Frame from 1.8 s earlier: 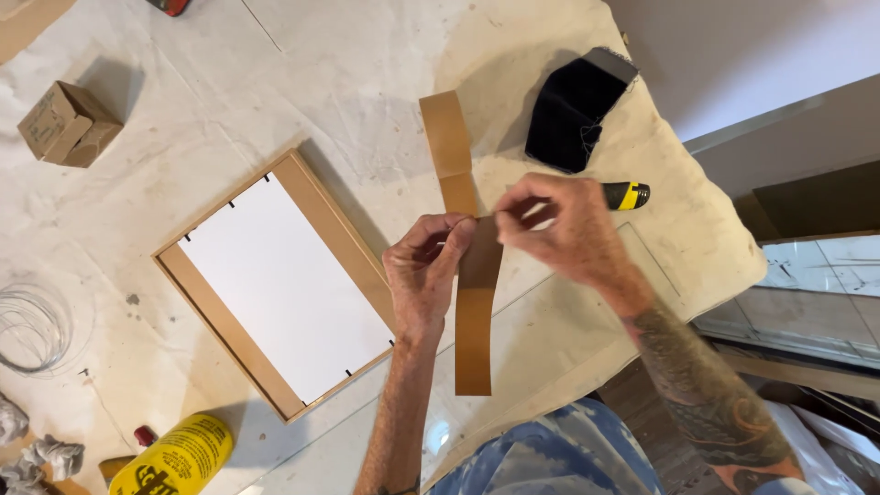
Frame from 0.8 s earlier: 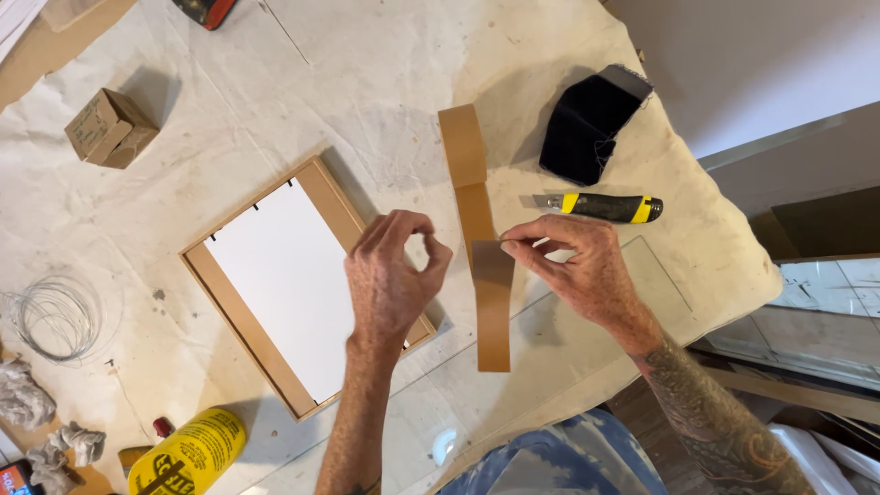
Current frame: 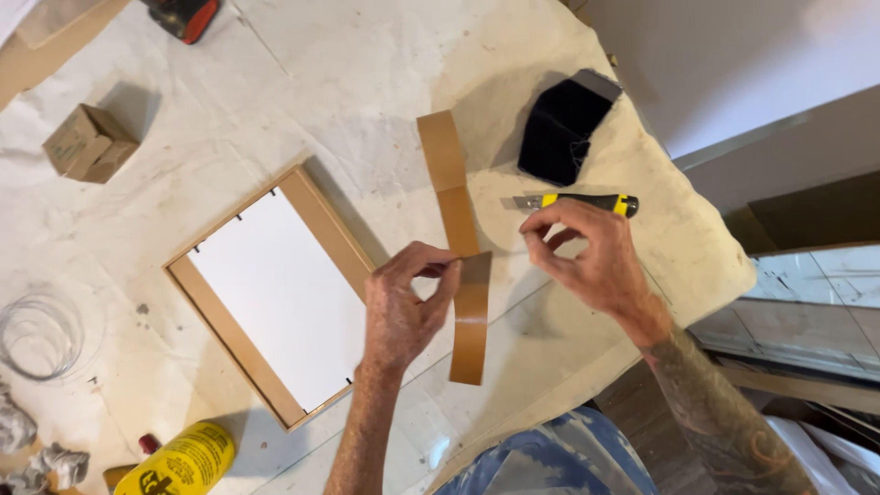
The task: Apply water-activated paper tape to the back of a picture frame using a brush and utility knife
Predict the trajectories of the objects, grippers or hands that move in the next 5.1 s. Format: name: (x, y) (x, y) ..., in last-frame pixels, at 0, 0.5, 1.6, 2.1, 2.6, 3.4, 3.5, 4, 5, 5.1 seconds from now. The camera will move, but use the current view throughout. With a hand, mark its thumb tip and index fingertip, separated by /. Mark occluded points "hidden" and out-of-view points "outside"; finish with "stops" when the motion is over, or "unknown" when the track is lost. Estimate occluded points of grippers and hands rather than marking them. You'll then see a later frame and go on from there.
brown paper tape strip: (470, 316) (473, 330) (496, 337) (488, 323) (483, 317) (478, 321) (482, 322) (476, 340) (474, 334) (461, 337)
yellow and black utility knife: (577, 202) (577, 202) (577, 202) (574, 208) (566, 242) (547, 225) (547, 222) (575, 239) (556, 231) (584, 205)
left hand: (460, 262)/(464, 264) (464, 270)/(471, 263) (478, 285)/(478, 281) (441, 272)/(439, 264) (427, 253)/(433, 237) (472, 267)/(468, 243) (475, 268)/(472, 247) (463, 277)/(461, 255) (475, 276)/(474, 253) (473, 279)/(469, 256)
right hand: (517, 245)/(518, 234) (487, 265)/(481, 259) (490, 272)/(489, 273) (579, 228)/(576, 194) (579, 242)/(563, 225) (554, 233)/(536, 208) (555, 234)/(536, 208) (588, 255)/(577, 216) (565, 228)/(555, 198) (587, 229)/(585, 190)

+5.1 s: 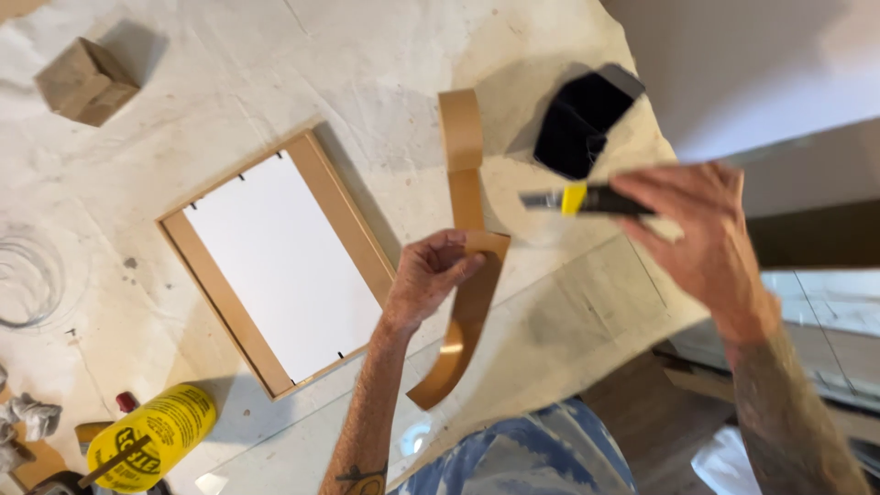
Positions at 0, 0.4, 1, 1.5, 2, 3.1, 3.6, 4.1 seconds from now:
brown paper tape strip: (465, 323) (486, 313) (489, 326) (473, 308) (476, 330) (435, 228) (379, 383) (406, 421)
brown paper tape roll: (461, 131) (461, 131) (461, 131) (461, 131) (461, 131) (467, 141) (424, 149) (438, 123)
yellow and black utility knife: (609, 199) (605, 241) (590, 254) (568, 232) (573, 233) (577, 219) stops
left hand: (482, 266)/(480, 243) (463, 250)/(472, 246) (465, 248)/(471, 261) (484, 261)/(491, 255) (486, 263)/(491, 256) (373, 171)/(372, 162) (383, 337)/(399, 327) (386, 384)/(400, 366)
right hand: (606, 226)/(610, 186) (606, 261)/(601, 222) (594, 270)/(583, 238) (573, 242)/(556, 214) (585, 226)/(586, 190) (489, 133)/(466, 76) (435, 137)/(449, 105) (468, 121)/(473, 93)

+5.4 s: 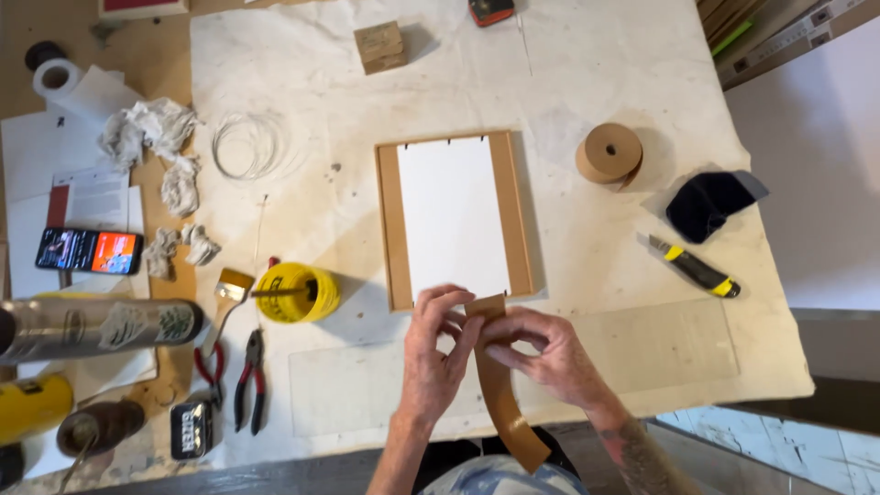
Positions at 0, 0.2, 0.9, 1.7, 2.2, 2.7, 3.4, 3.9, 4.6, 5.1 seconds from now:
brown paper tape strip: (498, 388) (491, 428) (501, 424) (454, 355) (454, 355) (454, 355) (454, 355) (463, 349) stops
yellow plastic tub: (297, 293) (297, 293) (297, 293) (297, 293) (297, 289) (289, 286) (263, 290) (318, 316) stops
foam brush with wooden handle: (285, 292) (285, 292) (285, 292) (285, 292) (284, 288) (283, 279) (411, 314) (452, 356) (443, 360) (462, 358)
left hand: (474, 320)/(471, 300) (441, 340)/(463, 332) (395, 395)/(402, 388) (340, 359)/(273, 347) (336, 312)/(270, 279) (341, 309)/(273, 274) (329, 309)/(249, 295) (408, 374)/(411, 366) (403, 364)/(404, 364) (405, 364)/(406, 364)
right hand: (490, 354)/(482, 337) (468, 382)/(460, 357) (583, 451)/(585, 428) (414, 317)/(408, 309) (283, 293)/(289, 283) (274, 273)/(295, 270) (434, 302)/(422, 304) (459, 357)/(456, 355) (445, 357)/(445, 353) (465, 356)/(464, 353)

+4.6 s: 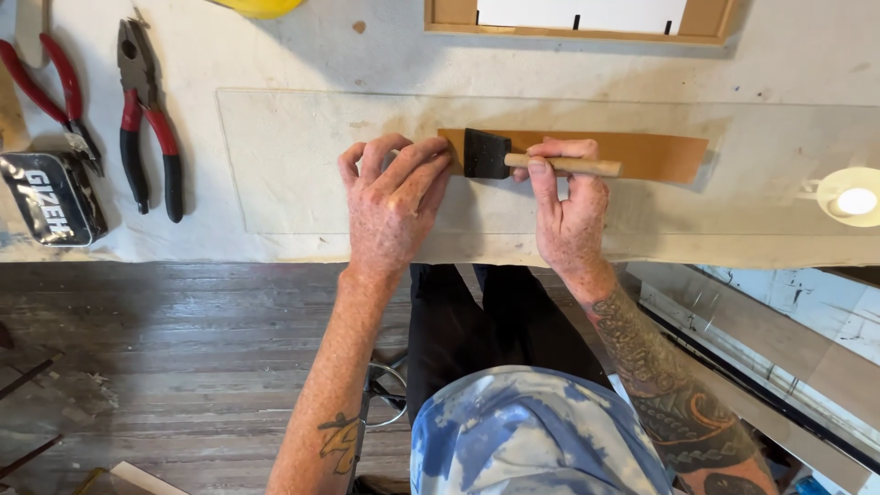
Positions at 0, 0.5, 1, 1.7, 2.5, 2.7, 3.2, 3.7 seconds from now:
brown paper tape strip: (577, 151) (582, 151) (591, 162) (593, 165) (582, 172) (580, 169) (576, 166) (568, 169)
foam brush with wooden handle: (531, 161) (564, 162) (625, 168) (721, 176) (586, 176) (670, 182) (830, 190) (799, 176)
left hand: (448, 157)/(451, 157) (453, 158)/(457, 159) (452, 162)/(458, 165) (452, 168)/(458, 171) (445, 173)/(451, 171) (443, 175)/(449, 170) (442, 181)/(453, 172) (438, 183)/(449, 170)
right hand: (536, 156)/(531, 149) (570, 159)/(567, 154) (629, 166)/(622, 160) (725, 171)/(722, 165) (575, 177)/(575, 162) (664, 183)/(663, 173) (828, 182)/(822, 179) (798, 172)/(795, 164)

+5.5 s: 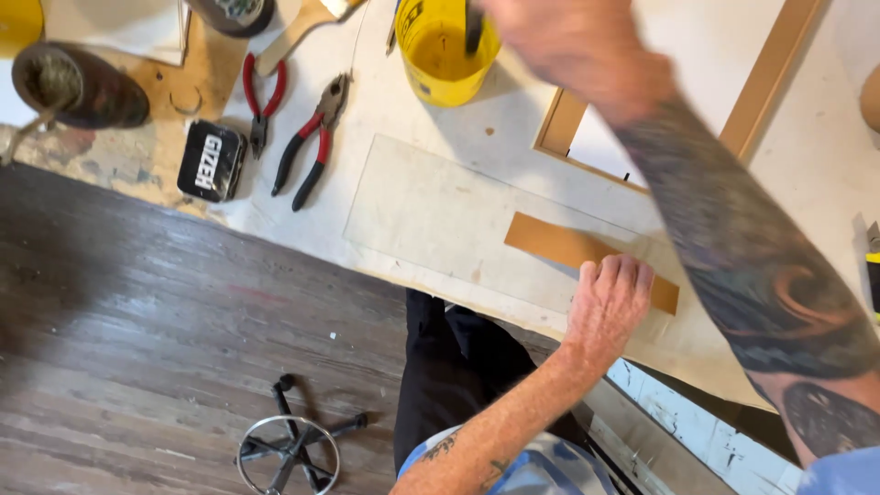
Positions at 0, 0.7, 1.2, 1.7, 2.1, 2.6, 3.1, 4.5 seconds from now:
brown paper tape strip: (586, 256) (621, 254) (639, 270) (624, 268) (631, 210) (626, 166) (623, 167) (618, 170)
foam brush with wooden handle: (474, 25) (426, 34) stops
left hand: (611, 286)/(630, 279) (619, 263)/(623, 267) (618, 282)/(637, 274) (512, 253)/(528, 223) (524, 185)/(535, 157) (537, 138)/(533, 99) (537, 142)/(532, 99) (532, 145)/(531, 102)
right hand: outside/(479, 23) (739, 338)/(780, 254) (734, 288)/(748, 272) (723, 299)/(735, 291) (716, 259)/(724, 259) (706, 202)/(707, 202) (700, 199)/(702, 202) (695, 209)/(700, 206)

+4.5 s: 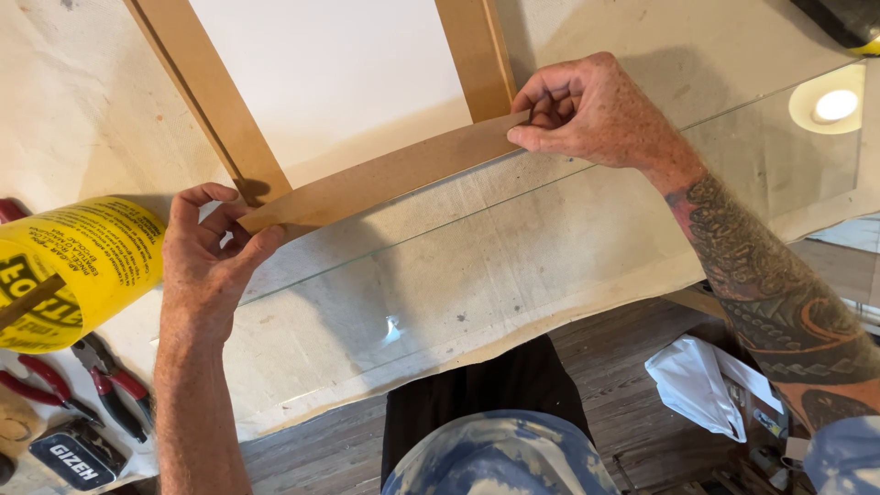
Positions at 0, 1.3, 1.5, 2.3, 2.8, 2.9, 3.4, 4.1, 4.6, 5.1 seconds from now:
left hand: (278, 235)/(228, 201) (277, 234)/(231, 200) (276, 230)/(230, 201) (271, 225)/(221, 193) (270, 231)/(224, 195) (274, 232)/(231, 196) (248, 243)/(242, 245) (246, 246)/(254, 253) (309, 258)/(296, 237) (331, 259)/(309, 228)
right hand: (510, 139)/(515, 126) (522, 144)/(544, 113) (520, 143)/(539, 114) (524, 133)/(547, 103) (527, 131)/(550, 99) (527, 131)/(550, 101) (529, 134)/(553, 101) (535, 132)/(562, 101) (398, 263)/(387, 251) (371, 270)/(347, 245)

